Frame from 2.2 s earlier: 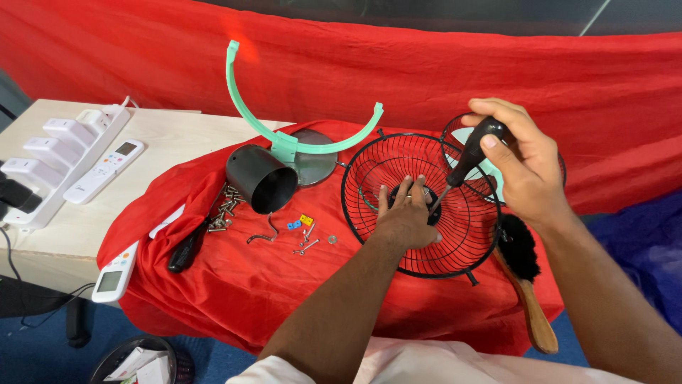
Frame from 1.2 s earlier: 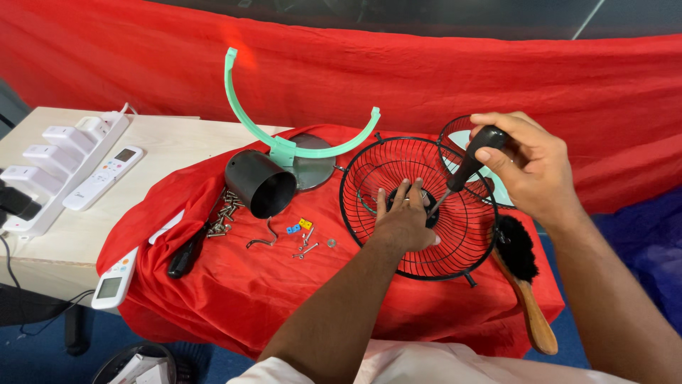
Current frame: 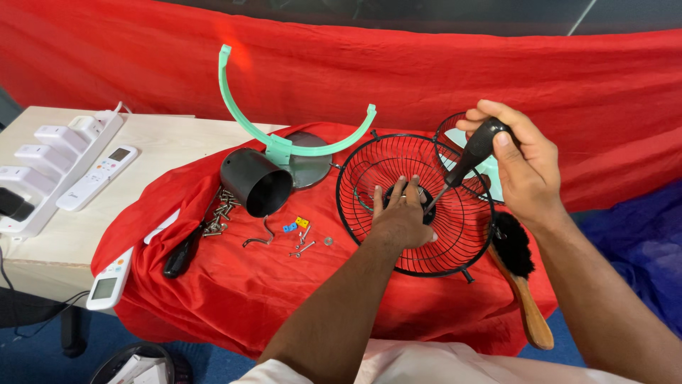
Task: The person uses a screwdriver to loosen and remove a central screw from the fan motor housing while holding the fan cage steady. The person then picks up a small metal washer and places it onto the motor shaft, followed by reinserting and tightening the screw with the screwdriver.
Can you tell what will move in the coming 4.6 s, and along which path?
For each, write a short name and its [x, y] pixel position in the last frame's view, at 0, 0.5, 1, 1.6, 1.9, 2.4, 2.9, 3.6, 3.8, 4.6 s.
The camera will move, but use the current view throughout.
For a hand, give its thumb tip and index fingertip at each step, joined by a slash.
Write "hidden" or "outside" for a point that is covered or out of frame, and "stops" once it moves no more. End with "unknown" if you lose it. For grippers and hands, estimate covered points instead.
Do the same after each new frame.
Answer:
left hand: [434, 240]/[412, 180] [435, 238]/[412, 178] [435, 239]/[413, 178] [435, 238]/[413, 177] [434, 239]/[413, 178] [434, 239]/[411, 179] [435, 238]/[413, 179] [421, 222]/[412, 180] stops
right hand: [499, 132]/[482, 104] [493, 133]/[492, 116] [473, 143]/[482, 123] [484, 148]/[486, 112] [485, 131]/[488, 111] [474, 138]/[488, 117] [483, 139]/[482, 110] [479, 144]/[475, 111] [472, 142]/[483, 120] [479, 133]/[480, 109]

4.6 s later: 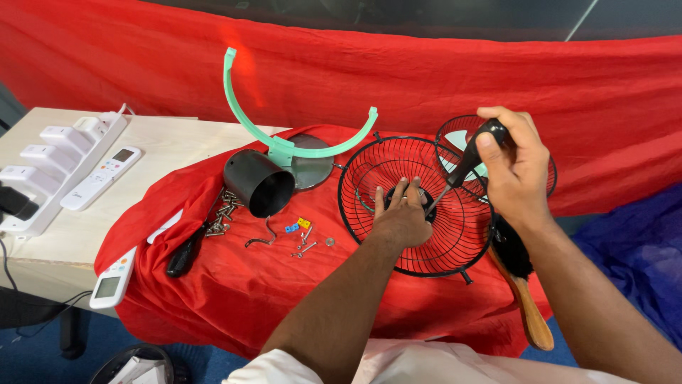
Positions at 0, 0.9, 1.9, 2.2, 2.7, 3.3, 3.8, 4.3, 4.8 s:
black-handled screwdriver: [466, 164] [465, 162] [471, 165] [468, 165] [459, 169] [457, 167] [464, 170] [468, 173] [453, 174]
left hand: [424, 223]/[415, 181] [424, 222]/[413, 181] [423, 223]/[413, 180] [427, 224]/[413, 179] [433, 227]/[415, 183] [437, 235]/[416, 181] [440, 247]/[415, 179] [440, 242]/[414, 178] [438, 240]/[411, 176]
right hand: [480, 134]/[481, 111] [479, 147]/[480, 106] [503, 135]/[490, 111] [479, 145]/[479, 114] [486, 143]/[471, 109] [483, 147]/[473, 119] [467, 143]/[478, 119] [469, 142]/[483, 132] [462, 153]/[459, 131]

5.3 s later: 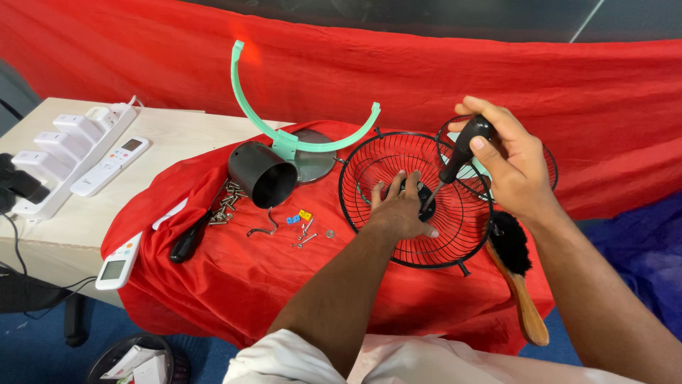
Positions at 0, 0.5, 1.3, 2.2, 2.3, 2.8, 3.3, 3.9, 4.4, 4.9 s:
right hand: [473, 141]/[468, 105] [467, 133]/[465, 115] [465, 139]/[461, 102] [457, 138]/[470, 123] [463, 136]/[477, 125] [464, 134]/[465, 113] [468, 130]/[464, 103] [471, 134]/[463, 100] [462, 137]/[463, 115] [453, 137]/[464, 120]

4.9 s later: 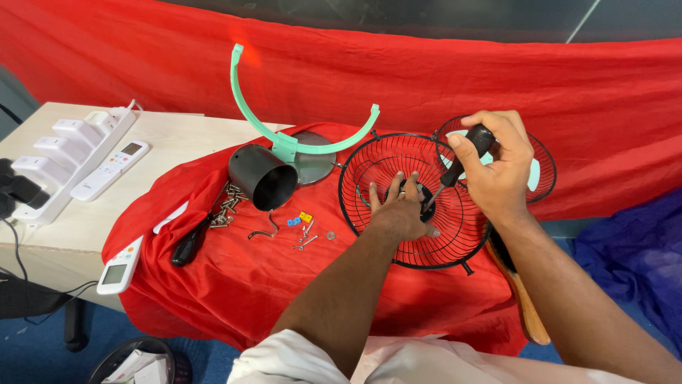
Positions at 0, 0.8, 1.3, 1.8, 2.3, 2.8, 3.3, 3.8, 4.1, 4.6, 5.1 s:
black-handled screwdriver: [458, 166] [452, 160] [457, 163] [452, 160] [453, 159] [448, 152] [446, 153] [436, 159] [445, 152] [450, 152] [453, 156]
left hand: [441, 238]/[411, 174] [439, 232]/[410, 174] [427, 215]/[419, 191] [425, 214]/[418, 187] [421, 215]/[419, 196] [435, 226]/[414, 178] [436, 227]/[415, 180] [437, 228]/[415, 177] [436, 227]/[418, 187] [435, 225]/[415, 181] [435, 224]/[415, 180]
right hand: [455, 138]/[465, 121] [466, 138]/[461, 107] [456, 139]/[466, 116] [451, 147]/[459, 112] [461, 146]/[459, 106] [460, 135]/[455, 93] [449, 131]/[450, 102] [430, 144]/[425, 109] [449, 126]/[443, 98] [456, 128]/[452, 99] [453, 134]/[456, 108]

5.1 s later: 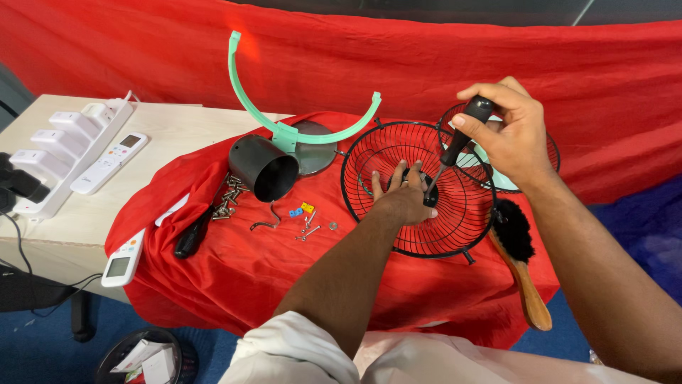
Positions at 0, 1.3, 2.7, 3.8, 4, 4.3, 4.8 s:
right hand: [457, 121]/[460, 94] [459, 126]/[453, 84] [469, 132]/[469, 91] [457, 127]/[450, 91] [458, 137]/[449, 94] [456, 131]/[467, 108] [461, 125]/[470, 98]

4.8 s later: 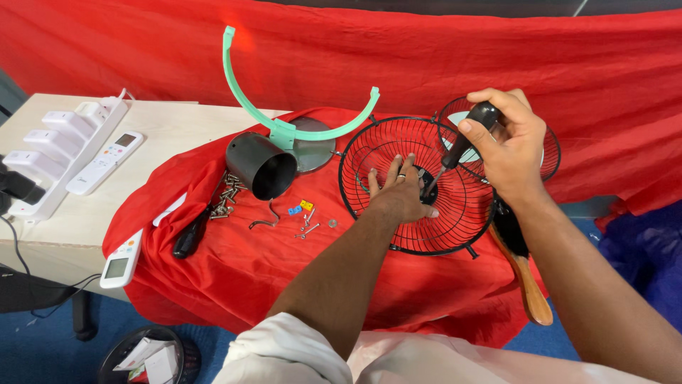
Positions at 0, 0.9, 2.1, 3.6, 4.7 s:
black-handled screwdriver: [460, 147] [452, 143] [447, 142] [462, 144] [447, 140]
left hand: [438, 218]/[412, 165] [437, 218]/[414, 174] [437, 217]/[415, 173] [438, 217]/[413, 174] [437, 218]/[415, 180]
right hand: [460, 122]/[470, 96] [465, 133]/[459, 92] [457, 131]/[450, 85] [455, 126]/[472, 94] [457, 119]/[450, 89]

